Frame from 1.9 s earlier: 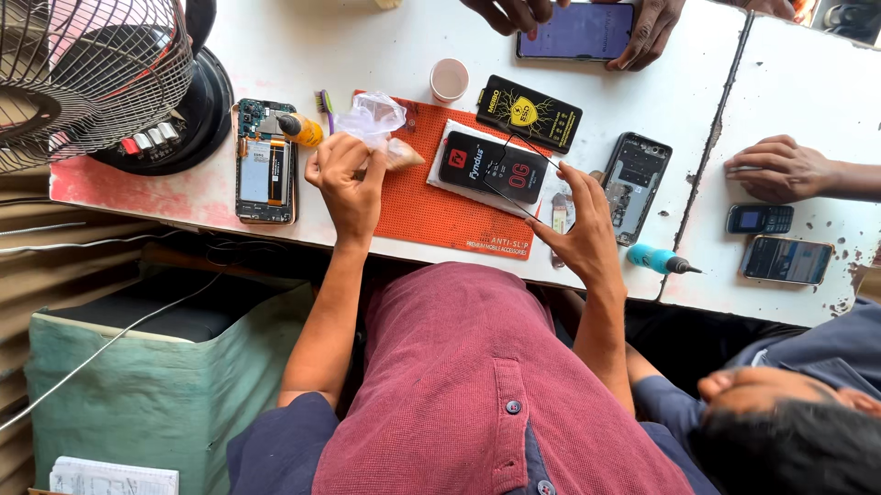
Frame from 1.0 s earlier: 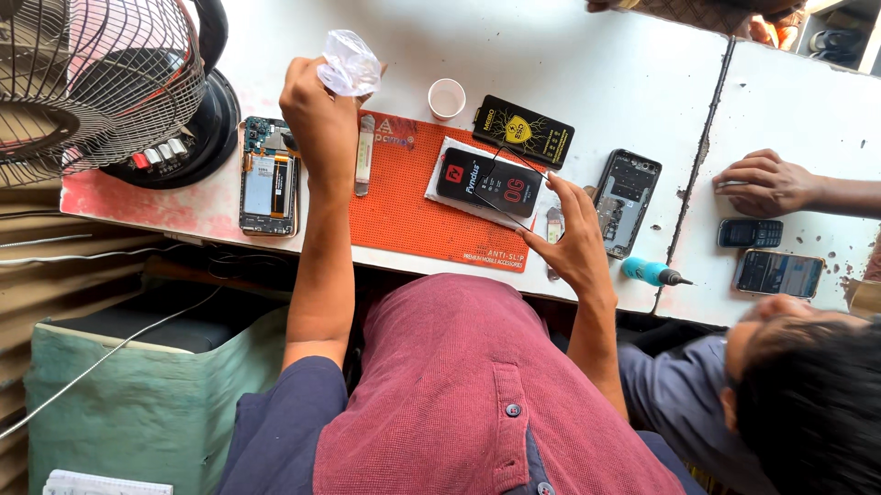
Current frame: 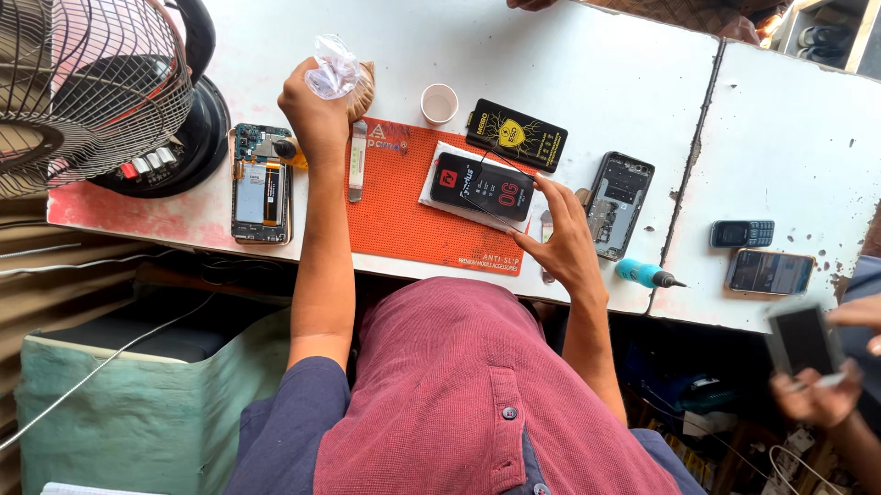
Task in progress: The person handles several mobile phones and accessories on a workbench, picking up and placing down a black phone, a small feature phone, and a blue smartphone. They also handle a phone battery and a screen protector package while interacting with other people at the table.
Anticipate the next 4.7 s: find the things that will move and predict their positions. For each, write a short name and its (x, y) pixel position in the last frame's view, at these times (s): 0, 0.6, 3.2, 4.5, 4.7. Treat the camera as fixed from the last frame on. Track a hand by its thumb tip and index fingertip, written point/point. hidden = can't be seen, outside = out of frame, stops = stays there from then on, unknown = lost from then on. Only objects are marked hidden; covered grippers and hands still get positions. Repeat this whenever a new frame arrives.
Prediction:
black-edged glass screen protector: (504, 191) (504, 190) (505, 190) (377, 211) (373, 209)
right hand: (511, 237)/(537, 175) (512, 237)/(538, 175) (509, 235)/(538, 174) (437, 169)/(433, 158) (432, 168)/(435, 160)

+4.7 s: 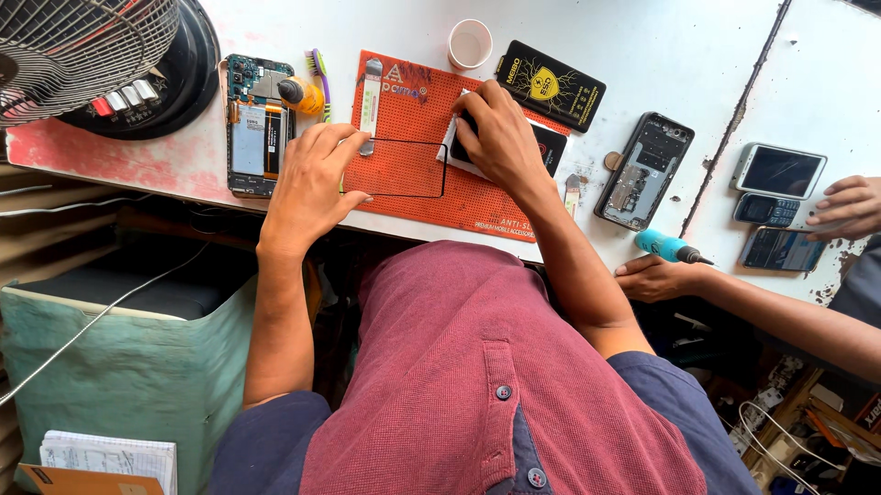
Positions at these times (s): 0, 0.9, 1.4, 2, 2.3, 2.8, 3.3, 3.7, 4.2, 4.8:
black-edged glass screen protector: (388, 166) (383, 155) (380, 159) (375, 161) (376, 162) (386, 163) (395, 162) (397, 162) (415, 160) (429, 159)
black phone display: (509, 143) (510, 147) (509, 151) (503, 156) (503, 156) (503, 157) (503, 157) (504, 158) (511, 161) (511, 161)
clear film with red OG print: hidden (538, 150) (531, 151) (525, 156) (525, 155) (528, 156) (534, 154) (473, 160) (497, 159) (508, 161)
black and yellow screen protector package: (549, 85) (539, 87) (523, 95) stops
left hand: (366, 198)/(366, 134) (365, 193)/(354, 126) (363, 197)/(356, 129) (356, 197)/(348, 131) (358, 198)/(350, 132) (367, 197)/(362, 133) (379, 198)/(373, 131) (381, 197)/(378, 131) (399, 196)/(398, 129) (413, 196)/(412, 128)
right hand: (457, 120)/(461, 111) (463, 120)/(476, 98) (447, 160)/(468, 151) (444, 159)/(449, 150) (445, 153)/(454, 148) (454, 152)/(466, 150) (460, 152)/(470, 152) (471, 153)/(481, 153) (503, 150)/(510, 157) (523, 149)/(530, 153)

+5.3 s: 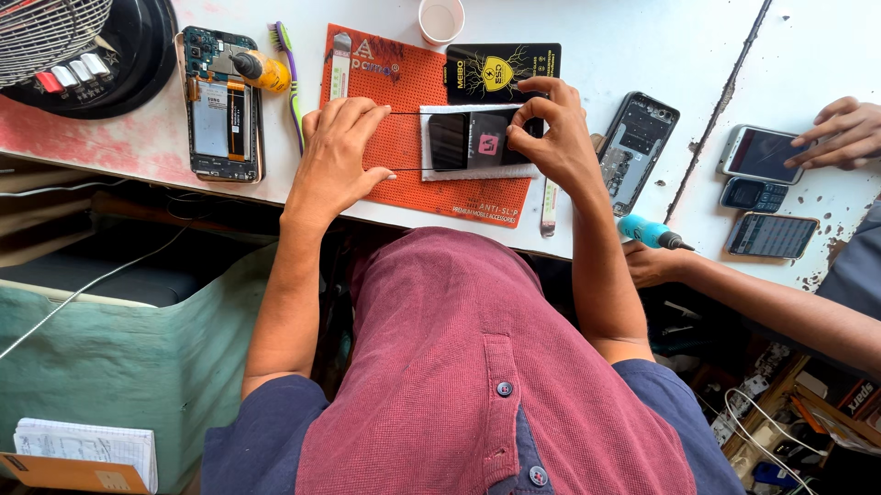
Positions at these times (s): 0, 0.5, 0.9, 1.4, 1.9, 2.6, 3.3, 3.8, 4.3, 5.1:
black-edged glass screen protector: (406, 140) (413, 140) (419, 140) (428, 139) (432, 139) (437, 138) (440, 138) (446, 138) (453, 135) (460, 133)
clear film with red OG print: (493, 140) (497, 139) (508, 136) (513, 136) (518, 132) (529, 131) (536, 132) (543, 133) (554, 131) (564, 131)
left hand: (394, 181)/(388, 108) (401, 181)/(395, 108) (406, 180)/(401, 107) (412, 179)/(407, 111) (415, 178)/(409, 111) (420, 178)/(413, 109) (425, 178)/(417, 108) (432, 180)/(423, 110) (437, 177)/(431, 107) (443, 177)/(437, 107)
right hand: (511, 135)/(519, 138) (523, 127)/(531, 132) (540, 117)/(542, 122) (552, 111)/(555, 117) (558, 108)/(563, 110) (542, 127)/(557, 96) (558, 117)/(564, 119) (569, 121)/(576, 119) (582, 118)/(589, 116) (598, 118)/(604, 116)

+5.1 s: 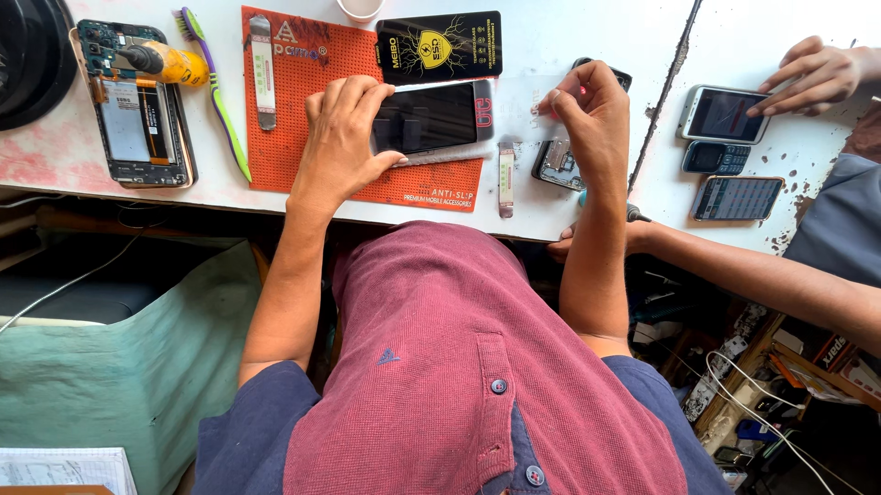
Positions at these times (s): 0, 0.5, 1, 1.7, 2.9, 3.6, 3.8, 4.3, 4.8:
black-edged glass screen protector: (417, 118) (419, 120) (431, 118) (434, 114) (429, 118) stops
clear film with red OG print: (523, 109) (530, 109) (531, 107) (552, 96) (538, 107) (543, 109) (543, 109) (545, 109) (581, 86)
right hand: (556, 92)/(561, 90) (564, 93)/(570, 88) (568, 91)/(577, 86) (583, 86)/(591, 85) (572, 91)/(580, 90) (579, 94)/(587, 91) (579, 94)/(587, 91) (581, 93)/(588, 90) (607, 82)/(615, 82)

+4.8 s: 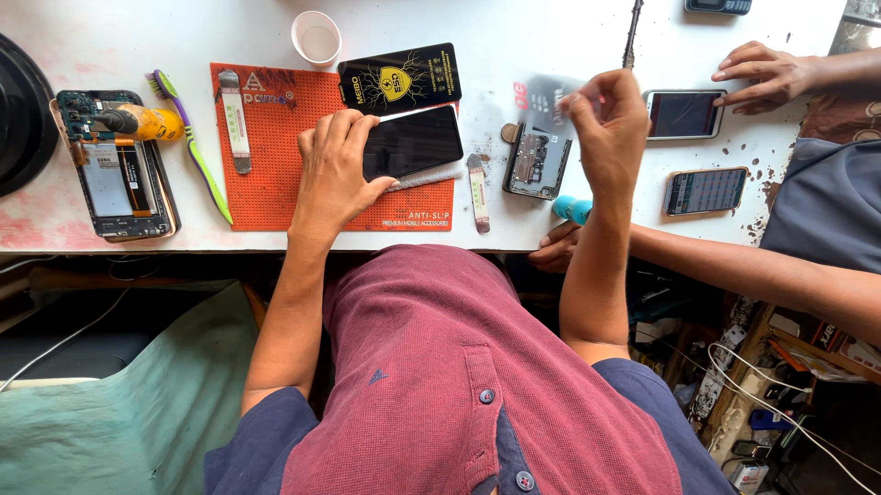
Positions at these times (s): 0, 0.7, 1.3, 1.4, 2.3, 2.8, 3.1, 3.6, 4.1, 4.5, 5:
clear film with red OG print: (546, 102) (480, 35) stops
left hand: (396, 187)/(375, 121) (395, 186)/(373, 121) (394, 184)/(373, 118) (393, 183)/(372, 118) (396, 184)/(376, 109) (396, 184)/(361, 104) (397, 185)/(357, 105) (388, 192)/(339, 112) (378, 189)/(319, 116) stops
right hand: (570, 96)/(577, 96) (467, 154)/(470, 109) (450, 170)/(432, 102) (449, 169)/(430, 101) (460, 160)/(446, 92) (453, 161)/(438, 97) stops

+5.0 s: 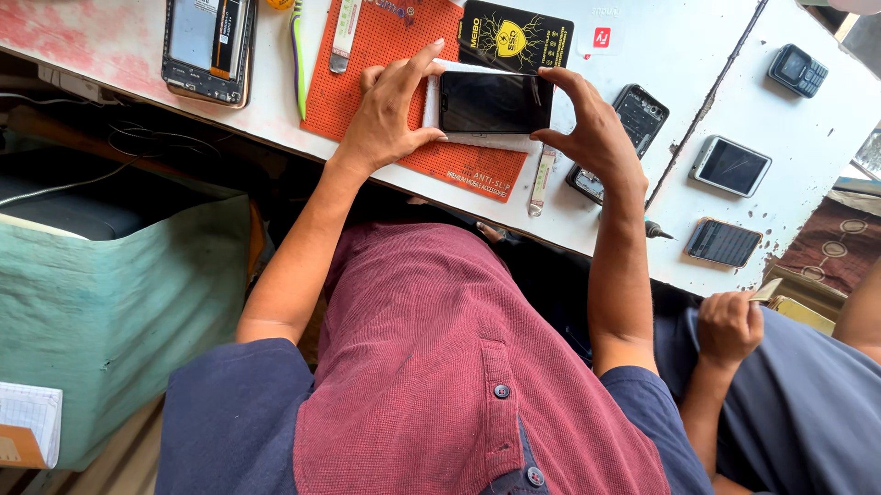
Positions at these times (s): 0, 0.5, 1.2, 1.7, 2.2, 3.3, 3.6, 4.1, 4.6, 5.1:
left hand: (447, 144)/(437, 47) (449, 144)/(438, 48) (456, 145)/(448, 46) (456, 142)/(449, 50) (454, 144)/(448, 51) (456, 141)/(453, 52) (457, 140)/(454, 51) (458, 140)/(454, 50) (418, 61)/(411, 26) (411, 57)/(411, 34)
right hand: (532, 141)/(545, 71) (532, 141)/(546, 73) (534, 140)/(551, 70) (536, 138)/(556, 68) (539, 141)/(562, 69) (541, 140)/(562, 72) (540, 139)/(565, 73) (539, 140)/(572, 69) (593, 149)/(603, 136) (573, 191)/(575, 177)

